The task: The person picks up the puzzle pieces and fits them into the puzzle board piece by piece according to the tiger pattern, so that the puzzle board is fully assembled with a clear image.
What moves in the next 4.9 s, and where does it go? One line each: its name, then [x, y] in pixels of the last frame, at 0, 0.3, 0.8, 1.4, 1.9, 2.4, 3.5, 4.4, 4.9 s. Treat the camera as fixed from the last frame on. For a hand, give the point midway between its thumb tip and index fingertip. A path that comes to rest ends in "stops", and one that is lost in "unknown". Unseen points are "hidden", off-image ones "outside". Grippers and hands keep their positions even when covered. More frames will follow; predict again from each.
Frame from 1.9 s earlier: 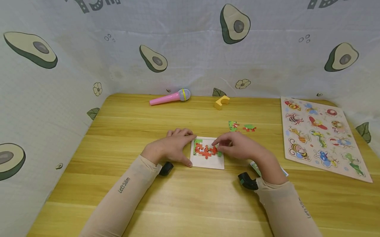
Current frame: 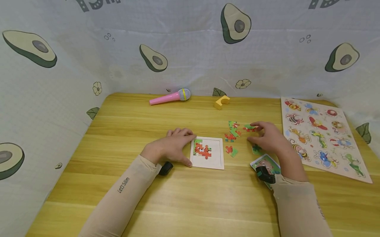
orange and green puzzle piece: [250, 128] [249, 128] [249, 128] [245, 133] [245, 134] [245, 132] [244, 135] hidden hidden
right hand: [257, 132] [258, 130] [258, 132] [255, 135] [254, 136] [254, 134] [254, 137] [238, 125] [233, 123]

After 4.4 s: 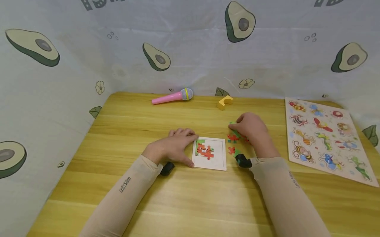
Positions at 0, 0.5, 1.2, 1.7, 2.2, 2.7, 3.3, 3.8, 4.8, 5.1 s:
light green corner puzzle piece: [233, 124] [231, 122] [216, 140] [203, 156] [200, 158] stops
right hand: [241, 125] [236, 123] [222, 143] [208, 159] [204, 162] stops

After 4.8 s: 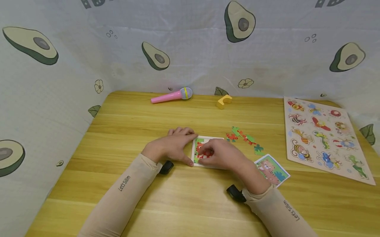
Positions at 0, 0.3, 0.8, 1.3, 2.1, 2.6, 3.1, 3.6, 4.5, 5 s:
right hand: [206, 161] [207, 161] [206, 162] [206, 161] [205, 160] [205, 160] [205, 159] [219, 148] [256, 144] [245, 153]

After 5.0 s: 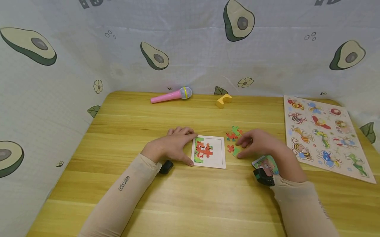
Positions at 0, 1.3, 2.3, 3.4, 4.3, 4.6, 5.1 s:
orange and green puzzle piece: hidden hidden [250, 139] [250, 138] [248, 142] [246, 144] [239, 145]
right hand: [245, 153] [244, 154] [259, 142] [258, 140] [257, 142] [256, 143] [248, 145]

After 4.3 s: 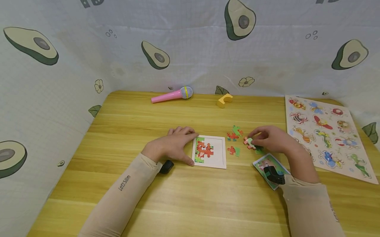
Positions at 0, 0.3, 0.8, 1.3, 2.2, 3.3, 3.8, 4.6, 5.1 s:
orange and green puzzle piece: [249, 142] [247, 144] [240, 145] [229, 149] [208, 156] stops
right hand: [258, 142] [257, 143] [249, 145] [240, 150] [219, 160] [218, 162] [218, 161] [215, 160] [214, 161]

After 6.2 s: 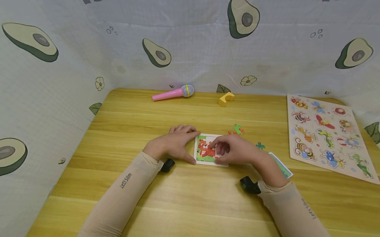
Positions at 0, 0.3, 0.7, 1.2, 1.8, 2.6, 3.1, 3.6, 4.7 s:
mostly orange puzzle piece: [232, 132] [232, 132] [232, 132] [232, 132] [233, 136] [235, 136] [236, 137] [236, 136] [236, 145]
right hand: [221, 157] [233, 150] [243, 150] [241, 153] [241, 147] [242, 140] [244, 140] [242, 138] [245, 142]

